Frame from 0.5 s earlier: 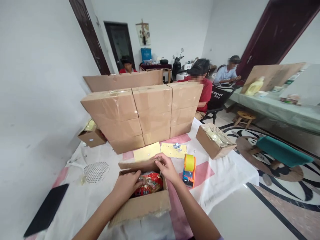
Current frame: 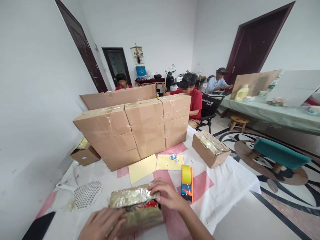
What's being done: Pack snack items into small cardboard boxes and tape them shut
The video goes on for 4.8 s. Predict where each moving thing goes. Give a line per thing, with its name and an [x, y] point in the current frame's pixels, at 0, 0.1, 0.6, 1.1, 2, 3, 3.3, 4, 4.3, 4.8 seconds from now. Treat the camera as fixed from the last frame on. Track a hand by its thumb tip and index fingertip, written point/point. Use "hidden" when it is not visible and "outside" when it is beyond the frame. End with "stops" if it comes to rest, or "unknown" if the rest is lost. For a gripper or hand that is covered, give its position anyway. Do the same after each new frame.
small taped cardboard box: [136, 208] [137, 209] [136, 204] [138, 202] [140, 205] stops
orange and blue tape dispenser with yellow roll: [187, 183] [187, 183] [187, 178] [187, 183] [180, 207] [189, 210] [186, 202] [184, 217] [187, 229] [190, 226]
right hand: [156, 198]/[149, 196] [156, 197]/[149, 194] [180, 178]/[176, 172] [188, 176]/[185, 175] [187, 198]/[178, 192] [197, 212]/[190, 218] [197, 194]/[191, 203] [191, 204]/[187, 211] [187, 213]/[182, 206] [190, 215]/[184, 208]

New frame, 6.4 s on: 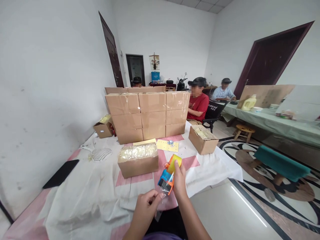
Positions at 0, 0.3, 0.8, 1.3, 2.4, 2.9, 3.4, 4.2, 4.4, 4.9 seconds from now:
small taped cardboard box: [138, 160] [138, 160] [138, 160] [138, 160] [138, 160] [138, 160] [138, 160] [134, 156] [134, 156] [132, 156]
orange and blue tape dispenser with yellow roll: [170, 174] [167, 174] [178, 163] [175, 159] stops
small round sticker: hidden hidden hidden hidden hidden hidden hidden [161, 143] [152, 150] [149, 150]
strip of clear tape: [160, 203] [156, 202] [138, 193] [137, 180] [125, 151] hidden hidden hidden hidden hidden
left hand: [162, 192]/[157, 206] [160, 191]/[157, 202] [141, 184]/[141, 192] [136, 175]/[137, 171] [126, 161]/[124, 151] [128, 164]/[129, 158] [128, 165]/[128, 159] [116, 167]/[118, 159] [116, 167]/[117, 160] [115, 168]/[115, 160]
right hand: [175, 159]/[170, 162] [174, 160]/[169, 162] [181, 153]/[178, 153] [178, 150]/[181, 152] [126, 149]/[128, 150] [158, 133]/[158, 133] [171, 142]/[169, 142] [162, 141]/[162, 142] [153, 148]/[153, 148] [148, 148]/[151, 149]

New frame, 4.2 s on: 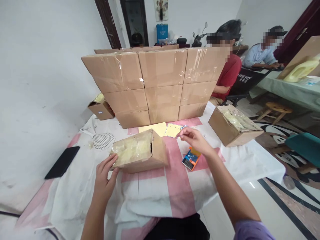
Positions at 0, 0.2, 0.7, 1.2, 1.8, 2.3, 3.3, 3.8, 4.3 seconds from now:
small round sticker: [178, 136] [165, 147] [161, 148] hidden hidden hidden hidden hidden hidden
left hand: [118, 167]/[119, 156] [118, 167]/[118, 157] [116, 167]/[116, 157] [118, 167]/[118, 158] [120, 166]/[120, 157] [121, 164]/[122, 156] [131, 167]/[131, 159] stops
right hand: [179, 135]/[179, 135] [166, 146]/[165, 145] [160, 146]/[164, 145] [160, 146]/[154, 144] [163, 156]/[160, 146] [168, 161]/[169, 149] [171, 154]/[170, 147] [172, 154]/[171, 148] [170, 154]/[167, 154]

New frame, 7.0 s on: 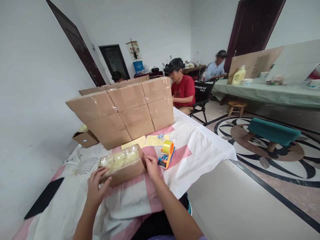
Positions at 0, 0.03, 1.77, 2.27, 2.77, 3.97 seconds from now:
small taped cardboard box: [122, 165] [122, 165] [119, 167] [119, 167] [118, 166] [111, 164]
right hand: [145, 156]/[144, 162] [145, 156]/[144, 162] [139, 159]/[143, 151] [139, 159]/[143, 152] [138, 159]/[142, 153] [128, 172]/[131, 169]

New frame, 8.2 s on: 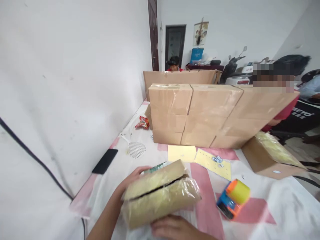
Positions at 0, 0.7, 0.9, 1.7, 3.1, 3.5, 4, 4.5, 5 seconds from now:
small cardboard box with loose flaps: hidden [184, 195] [182, 191] [192, 201] [191, 191] [192, 189] [187, 196] stops
green and white drink carton: hidden hidden hidden hidden [147, 152] [194, 201] [187, 198] [188, 196] [185, 185]

